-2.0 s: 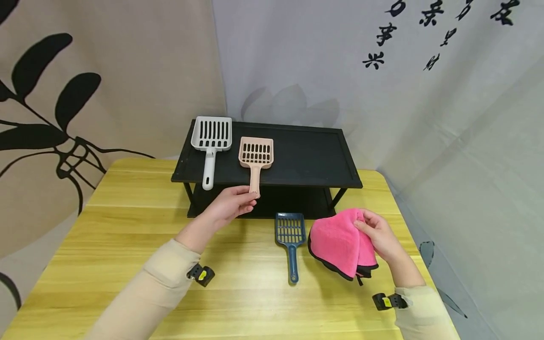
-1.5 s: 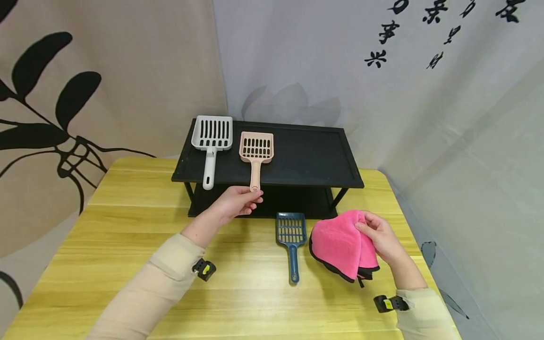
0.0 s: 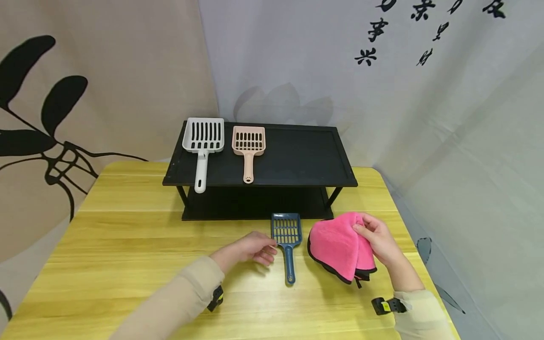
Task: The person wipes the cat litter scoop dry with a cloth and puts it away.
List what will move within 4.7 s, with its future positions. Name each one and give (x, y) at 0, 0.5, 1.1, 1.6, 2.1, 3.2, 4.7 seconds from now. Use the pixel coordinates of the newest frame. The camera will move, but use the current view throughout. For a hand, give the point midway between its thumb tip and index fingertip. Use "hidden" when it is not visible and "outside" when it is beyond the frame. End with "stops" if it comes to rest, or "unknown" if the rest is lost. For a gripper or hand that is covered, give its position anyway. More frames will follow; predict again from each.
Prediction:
blue litter scoop: (287, 238) (287, 238) (283, 236) (278, 236) (271, 237) (275, 241) (277, 244)
pink cloth with black trim: (341, 246) (338, 247) (337, 247) (338, 247) (337, 246) (307, 247) (316, 259)
left hand: (272, 245) (280, 260) (281, 257) (263, 249) (248, 246) (251, 241) (252, 243)
right hand: (346, 224) (344, 223) (344, 223) (343, 222) (341, 222) (293, 225) (299, 245)

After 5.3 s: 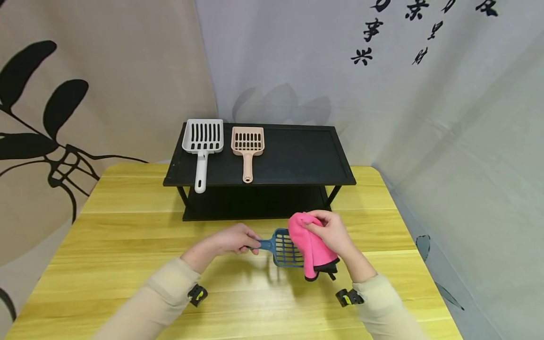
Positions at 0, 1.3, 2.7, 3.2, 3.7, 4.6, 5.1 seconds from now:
blue litter scoop: (282, 247) (277, 238) (278, 227) (280, 233) (283, 248) (289, 257) (292, 256)
pink cloth with black trim: (312, 245) (325, 245) (306, 234) (324, 230) (307, 233) stops
left hand: (257, 246) (246, 239) (253, 233) (252, 235) (258, 242) stops
right hand: (298, 221) (316, 224) (303, 218) (323, 207) (290, 221) (300, 219) (294, 224)

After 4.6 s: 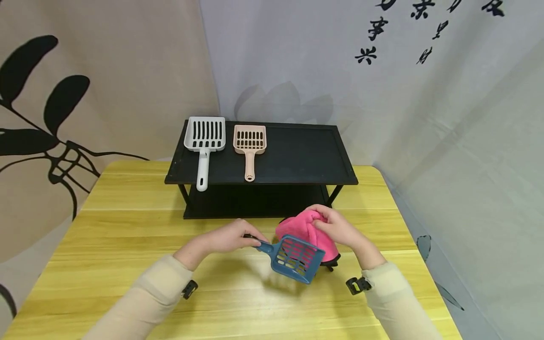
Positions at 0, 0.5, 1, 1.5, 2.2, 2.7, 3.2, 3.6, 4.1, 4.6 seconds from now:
blue litter scoop: (291, 257) (294, 255) (292, 248) (286, 243) (279, 236) (285, 222) (300, 196) (297, 177) (291, 168) (291, 169)
pink cloth with black trim: (308, 234) (306, 235) (315, 237) (324, 241) (340, 239) (352, 239) (357, 239) (358, 241) (356, 242) (354, 242)
left hand: (262, 244) (263, 242) (258, 239) (253, 237) (247, 234) (253, 225) (266, 206) (271, 192) (275, 186) (268, 192)
right hand: (301, 218) (296, 223) (306, 221) (317, 220) (345, 214) (359, 214) (365, 214) (366, 217) (364, 218) (361, 217)

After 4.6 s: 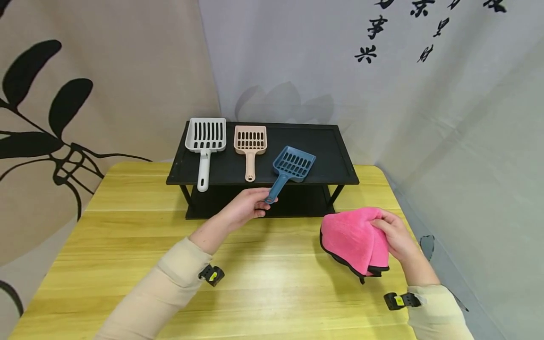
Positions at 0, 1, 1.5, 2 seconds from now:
blue litter scoop: (291, 169) (290, 160) (290, 156) (289, 149)
left hand: (268, 192) (287, 190) (293, 196) (294, 187)

